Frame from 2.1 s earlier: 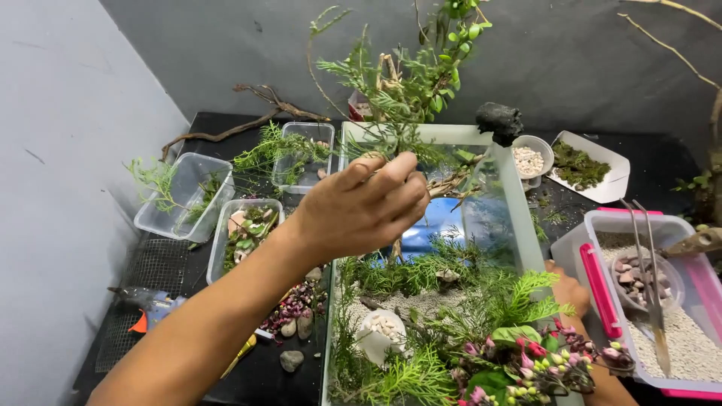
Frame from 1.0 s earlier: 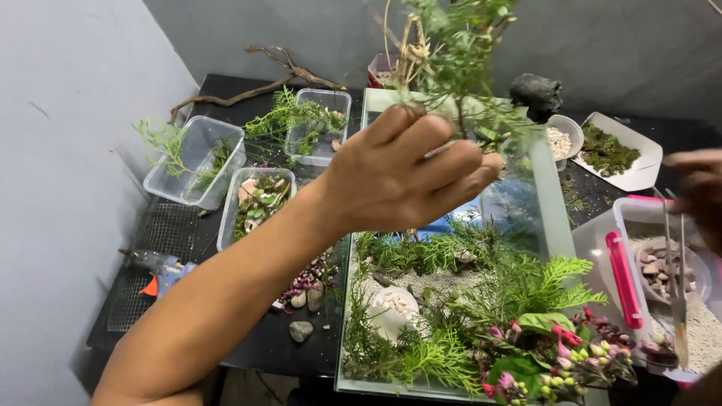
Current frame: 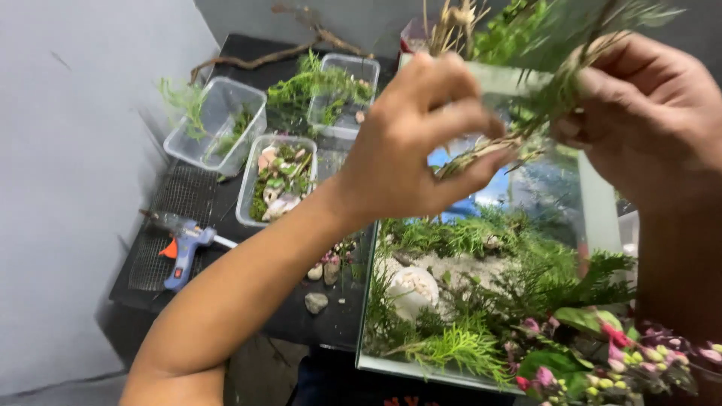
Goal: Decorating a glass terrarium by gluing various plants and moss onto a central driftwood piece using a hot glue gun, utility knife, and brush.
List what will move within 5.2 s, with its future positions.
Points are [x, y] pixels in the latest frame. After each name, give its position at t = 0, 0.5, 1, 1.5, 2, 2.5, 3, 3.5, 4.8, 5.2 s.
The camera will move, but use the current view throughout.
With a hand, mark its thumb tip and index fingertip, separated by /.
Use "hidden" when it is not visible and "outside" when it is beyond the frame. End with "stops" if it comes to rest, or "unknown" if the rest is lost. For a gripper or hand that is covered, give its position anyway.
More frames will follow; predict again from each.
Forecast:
green cypress sprig: [575, 56] [582, 45] [620, 79] [634, 76] [671, 71] outside [704, 67] [676, 66] outside outside
left hand: [517, 152]/[506, 133] [495, 119]/[476, 124] [293, 143]/[292, 136] [294, 149]/[300, 142] [301, 156]/[295, 148] [340, 135]/[341, 130] [347, 76]/[356, 67] [411, 118]/[389, 76] [641, 60]/[611, 44] [555, 89]/[545, 89]
right hand: [582, 84]/[577, 76] [542, 86]/[548, 93] [574, 130]/[581, 139] [575, 132]/[570, 138] [582, 132]/[574, 134] [629, 116]/[634, 129] [615, 124]/[626, 129] [623, 114]/[634, 125] [658, 42]/[646, 22] [581, 79]/[572, 74]

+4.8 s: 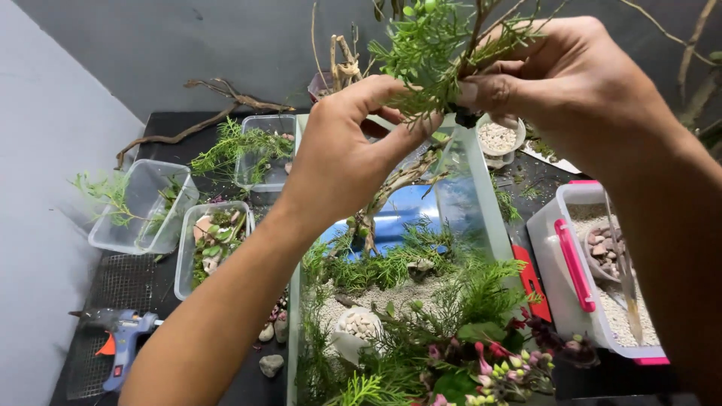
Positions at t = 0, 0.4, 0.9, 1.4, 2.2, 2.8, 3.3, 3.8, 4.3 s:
green cypress sprig: [468, 39] [484, 46] [478, 88] [483, 96] [475, 105] stops
left hand: [438, 126]/[430, 106] [410, 142]/[406, 141] [346, 216]/[347, 184] [281, 208]/[258, 181] [246, 283]/[241, 257] [273, 289]/[281, 273] [275, 320]/[285, 301] [267, 290]/[279, 275] [281, 259]/[275, 254]
right hand: [461, 101]/[452, 84] [428, 130]/[425, 124] [430, 147]/[440, 147] [435, 148]/[443, 152] [438, 146]/[449, 162] stops

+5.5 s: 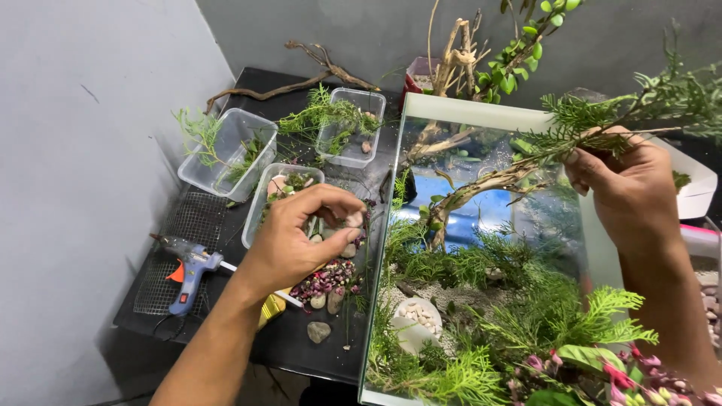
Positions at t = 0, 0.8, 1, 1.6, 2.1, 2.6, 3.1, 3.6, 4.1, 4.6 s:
green cypress sprig: [626, 113] [608, 113] [625, 108] [606, 101] [586, 105] [593, 97] [601, 101] [588, 104] [577, 104] [606, 100]
small flat pinkish pebble: [353, 220] [468, 217] [470, 208] [474, 210] [478, 212] [475, 215] [476, 212] stops
left hand: [355, 231]/[360, 209] [469, 230]/[482, 201] [474, 219]/[485, 199] [474, 219]/[486, 207] [476, 221]/[484, 214] [475, 226]/[486, 208] [483, 223]/[488, 207] [481, 221]/[484, 214] [485, 216]/[488, 212] [479, 212]/[487, 203]
right hand: [567, 152]/[577, 173] [531, 190]/[544, 196] [535, 186]/[539, 181] [517, 182]/[519, 173] [512, 192]/[517, 161] [510, 197]/[504, 185] [500, 195]/[499, 182] [501, 200]/[500, 186] [499, 204]/[497, 184] [506, 187]/[509, 181]

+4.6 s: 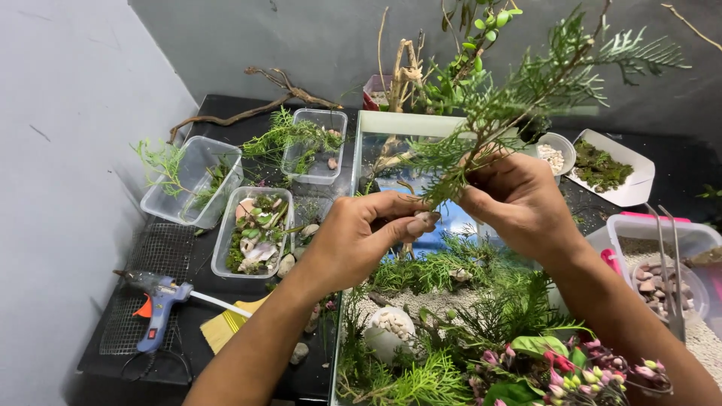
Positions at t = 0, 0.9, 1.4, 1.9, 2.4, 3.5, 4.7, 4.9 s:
green cypress sprig: [525, 107] [503, 112] [505, 113] [512, 119] [514, 124] [508, 91] [506, 95] [531, 79]
small flat pinkish pebble: [426, 218] [424, 221] [423, 222] [422, 222] [421, 223] [424, 210] [424, 212] [395, 197]
left hand: [423, 219]/[432, 209] [423, 221]/[428, 219] [422, 223]/[426, 223] [418, 225]/[425, 218] [416, 226]/[424, 215] [426, 231]/[422, 191] [428, 227]/[425, 206] [408, 213]/[402, 192]
right hand: [450, 193]/[452, 187] [447, 202]/[443, 197] [445, 204]/[445, 205] [445, 208]/[442, 206] [441, 210]/[439, 205] [447, 191]/[443, 190] [447, 193]/[444, 190] [458, 171]/[457, 177]

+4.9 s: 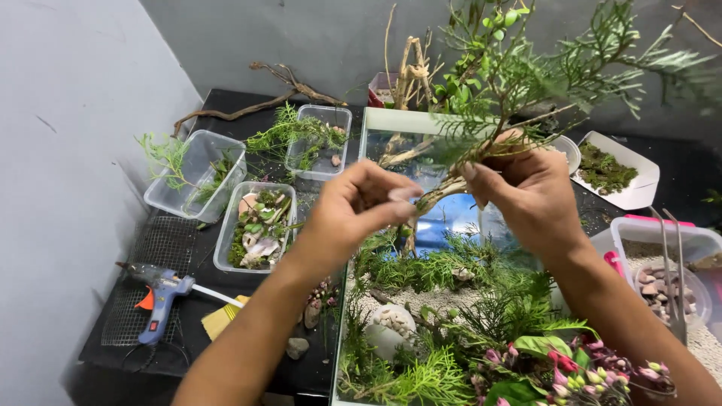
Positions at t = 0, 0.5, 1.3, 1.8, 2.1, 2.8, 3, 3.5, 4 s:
green cypress sprig: [541, 79] [518, 86] [505, 86] [502, 96] [500, 100] [511, 101] [516, 99] [518, 96] [525, 102]
small flat pinkish pebble: [402, 195] [307, 207] hidden hidden hidden hidden hidden hidden hidden
gray-beige pebble: hidden [318, 263] hidden hidden [301, 227] [428, 206] stops
left hand: [414, 212]/[409, 190] [310, 217]/[310, 208] [309, 243]/[313, 252] [319, 264]/[314, 262] [306, 240]/[304, 226] [440, 222]/[430, 205] [438, 221]/[431, 199] [434, 219]/[429, 198] [432, 219]/[434, 196]
right hand: [465, 170]/[464, 177] [463, 163]/[467, 175] [458, 165]/[462, 173] [458, 161]/[467, 189] [461, 166]/[474, 185] [452, 196]/[445, 189] [448, 195]/[444, 192] [449, 188]/[447, 190] [448, 190]/[453, 196]

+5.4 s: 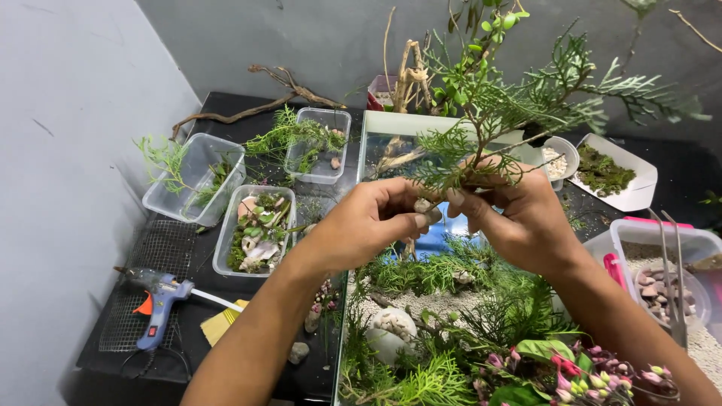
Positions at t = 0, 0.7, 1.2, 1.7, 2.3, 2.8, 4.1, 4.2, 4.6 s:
green cypress sprig: [525, 107] [534, 101] [537, 114] [533, 122] [524, 115] [498, 81] [508, 86] [501, 80] [501, 81]
left hand: [429, 221]/[439, 211] [429, 220]/[442, 196] [426, 220]/[431, 197] [414, 212]/[442, 201] [421, 208]/[440, 204] [425, 203]/[437, 203] [439, 228]/[446, 203] [439, 227]/[446, 201] [440, 222]/[445, 196]
right hand: [449, 199]/[453, 211] [457, 190]/[458, 206] [458, 197]/[459, 209] [451, 191]/[455, 209] [456, 198]/[444, 194] [451, 194]/[444, 179] [458, 187]/[448, 185] [455, 185]/[446, 182] [454, 187]/[442, 172]

